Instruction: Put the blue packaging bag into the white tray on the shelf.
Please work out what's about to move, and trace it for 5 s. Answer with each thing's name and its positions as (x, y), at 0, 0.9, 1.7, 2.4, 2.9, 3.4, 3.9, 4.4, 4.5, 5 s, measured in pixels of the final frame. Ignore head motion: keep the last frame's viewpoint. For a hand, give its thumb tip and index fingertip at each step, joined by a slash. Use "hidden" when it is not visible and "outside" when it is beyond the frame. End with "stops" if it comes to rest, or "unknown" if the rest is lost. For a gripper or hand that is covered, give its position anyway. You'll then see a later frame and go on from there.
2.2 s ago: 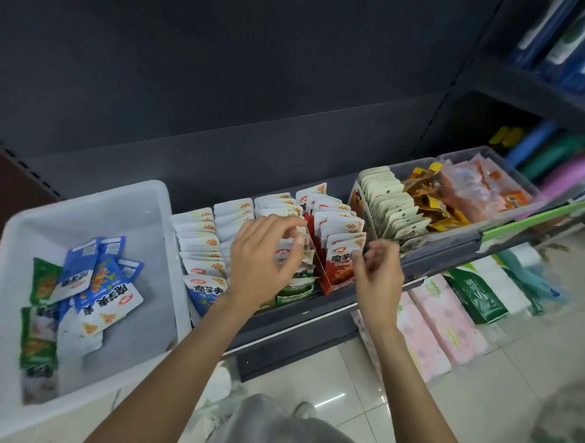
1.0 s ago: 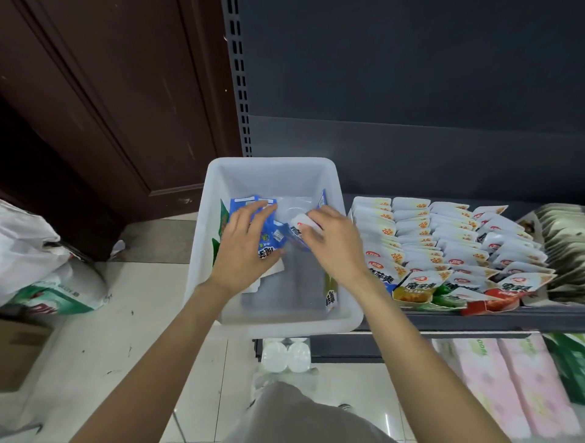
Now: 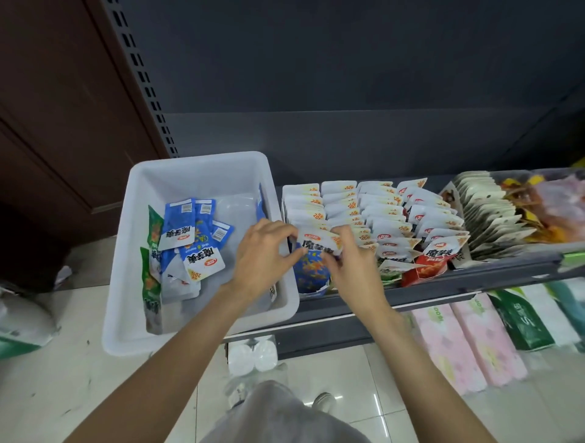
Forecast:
blue snack pouch: (314, 258) (304, 268) (304, 268) hidden hidden hidden hidden hidden hidden hidden
blue snack pouch: (177, 225) (179, 221) (269, 218) (312, 261) (306, 275) (306, 275) (306, 275) (306, 275) (306, 275) hidden
blue snack pouch: (200, 251) (200, 251) (200, 251) (200, 251) (200, 251) (197, 245) (233, 246) (330, 245) (329, 249) (311, 269)
left hand: (303, 247)/(295, 238) (193, 244)/(184, 221) (256, 216)/(257, 208) (301, 250)/(292, 240) (266, 232)/(266, 229) (192, 267)/(185, 243) (223, 260)/(227, 248) (311, 255)/(304, 255) (317, 257)/(312, 253) (300, 268)/(300, 253)
right hand: (322, 253)/(329, 233) (214, 267)/(206, 249) (290, 215)/(295, 209) (326, 251)/(332, 234) (306, 235)/(303, 236) (216, 260)/(220, 240) (243, 216)/(246, 223) (343, 236)/(341, 230) (349, 238)/(342, 235) (331, 283)/(316, 267)

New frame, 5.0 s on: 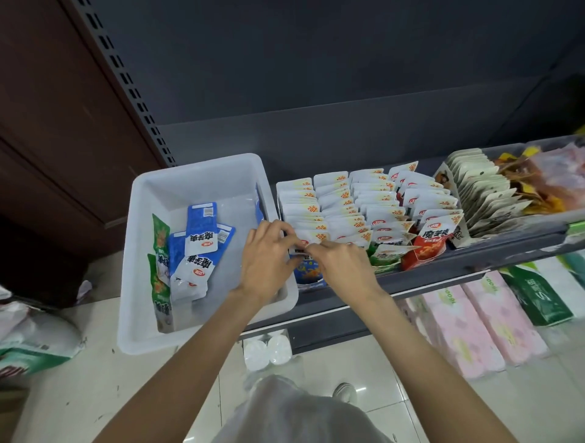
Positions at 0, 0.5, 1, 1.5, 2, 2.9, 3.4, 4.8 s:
blue snack pouch: (201, 229) (201, 229) (200, 225) (233, 233) (330, 240) (308, 257) (309, 262) hidden
blue snack pouch: (212, 253) (212, 253) (212, 253) (212, 253) (212, 253) (212, 253) (210, 247) (240, 242)
left hand: (299, 261)/(298, 245) (209, 256)/(201, 236) (209, 266)/(185, 241) (218, 240)/(219, 236) (308, 254)/(304, 249) (297, 237)/(293, 234) (216, 267)/(204, 241) (222, 251)/(225, 238)
right hand: (330, 271)/(314, 257) (285, 220)/(281, 213) (215, 246)/(201, 234) (266, 200)/(254, 208) (333, 241)/(342, 223) (327, 247)/(324, 236) (230, 253)/(220, 238) (244, 236)/(239, 236)

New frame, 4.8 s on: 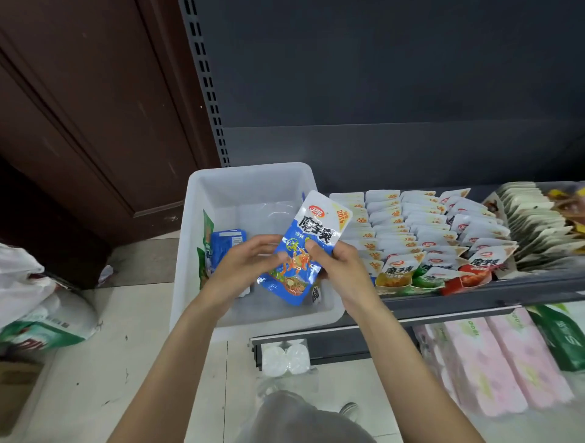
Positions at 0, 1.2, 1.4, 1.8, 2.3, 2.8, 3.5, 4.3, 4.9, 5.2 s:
blue snack pouch: (305, 248) (354, 274) (351, 271) (354, 273) (358, 275) (358, 275) (358, 275) hidden hidden hidden
blue snack pouch: (229, 248) (229, 248) (229, 248) (229, 248) (253, 258) (265, 254) (338, 237) (379, 271) (363, 277) (366, 271)
left hand: (286, 254)/(289, 242) (340, 267)/(334, 262) (337, 263)/(332, 261) (264, 266)/(259, 246) (254, 283)/(242, 254) (266, 283)/(251, 253) (322, 255)/(313, 239) (362, 262)/(361, 258) (347, 271)/(344, 268) (348, 264)/(346, 260)
right hand: (307, 243)/(302, 242) (363, 266)/(363, 257) (358, 264)/(358, 250) (331, 240)/(322, 234) (264, 277)/(251, 248) (264, 277)/(262, 268) (362, 219)/(371, 212) (385, 267)/(400, 253) (369, 274)/(380, 264) (375, 265)/(383, 249)

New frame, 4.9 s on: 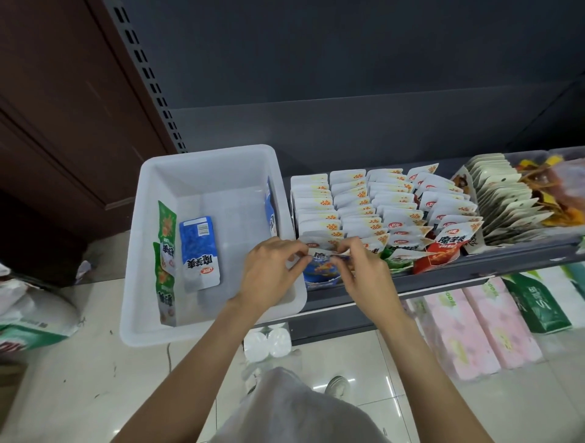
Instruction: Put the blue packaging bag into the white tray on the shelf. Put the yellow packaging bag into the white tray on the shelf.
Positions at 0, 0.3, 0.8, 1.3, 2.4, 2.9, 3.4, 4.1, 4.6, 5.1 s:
yellow snack pouch: hidden hidden hidden (278, 270) (287, 242) (382, 242) (368, 245) (361, 254) (363, 251) (368, 248)
blue snack pouch: (271, 210) (271, 210) (271, 210) (271, 210) (271, 210) (271, 210) (271, 210) (271, 210) (271, 210) (249, 215)
left hand: (308, 258)/(305, 255) (309, 251)/(307, 246) (303, 257)/(303, 251) (284, 298)/(271, 287) (259, 204)/(260, 184) (375, 246)/(392, 215) (360, 234)/(373, 214) (348, 248)/(357, 235) (353, 226)/(351, 217) (230, 245)/(218, 218)
right hand: (332, 259)/(341, 249) (336, 250)/(344, 233) (336, 260)/(336, 255) (299, 260)/(292, 254) (289, 241)/(291, 233) (392, 246)/(413, 220) (408, 234)/(402, 226) (384, 253)/(383, 234) (372, 239)/(374, 225) (239, 229)/(245, 215)

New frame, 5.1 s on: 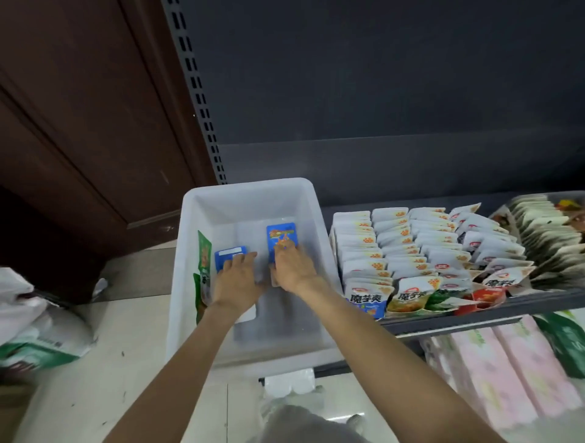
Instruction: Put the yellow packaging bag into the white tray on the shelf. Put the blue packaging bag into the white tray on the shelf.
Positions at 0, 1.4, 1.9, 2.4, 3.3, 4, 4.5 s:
blue snack pouch: (282, 247) (382, 307) (369, 302) (365, 311) stops
blue snack pouch: (232, 262) (232, 262) (232, 262) (232, 262) (251, 273) (293, 250) (441, 301)
left hand: (266, 278)/(253, 249) (355, 284)/(357, 271) (348, 283)/(358, 275) (351, 284)/(359, 274) (256, 314)/(246, 271) (265, 267)/(259, 245) (353, 308)/(353, 272)
right hand: (274, 261)/(280, 246) (385, 311)/(385, 297) (372, 303)/(369, 287) (373, 304)/(379, 285) (258, 283)/(242, 261) (302, 261)/(303, 256) (431, 312)/(441, 305)

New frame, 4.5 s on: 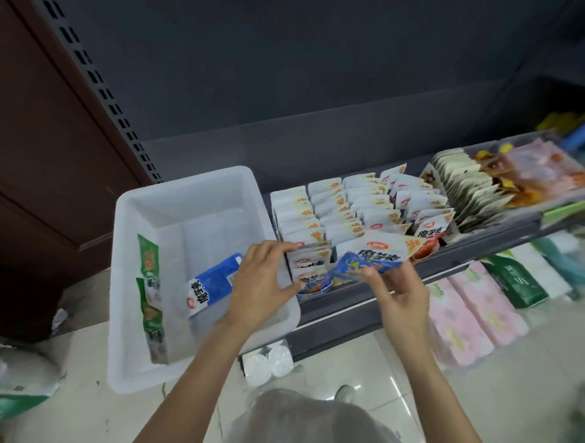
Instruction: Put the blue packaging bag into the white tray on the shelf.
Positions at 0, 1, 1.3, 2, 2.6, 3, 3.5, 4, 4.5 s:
blue snack pouch: (373, 255) (311, 273) (312, 275) (322, 273) (322, 273) hidden hidden hidden hidden
blue snack pouch: (214, 283) (214, 283) (214, 283) (212, 281) (212, 233) (308, 245) (326, 270) (313, 277) (316, 276)
left hand: (301, 279)/(297, 245) (290, 257)/(294, 246) (287, 254)/(293, 242) (205, 300)/(195, 279) (211, 254)/(208, 242) (287, 270)/(285, 255) (299, 261)/(297, 247) (296, 259)/(298, 247) (212, 263)/(213, 255)
right hand: (365, 267)/(370, 258) (318, 274)/(332, 273) (319, 271)/(331, 262) (225, 296)/(210, 270) (238, 236)/(226, 235) (316, 252)/(317, 236) (343, 268)/(339, 271) (326, 283)/(331, 281) (296, 258)/(290, 248)

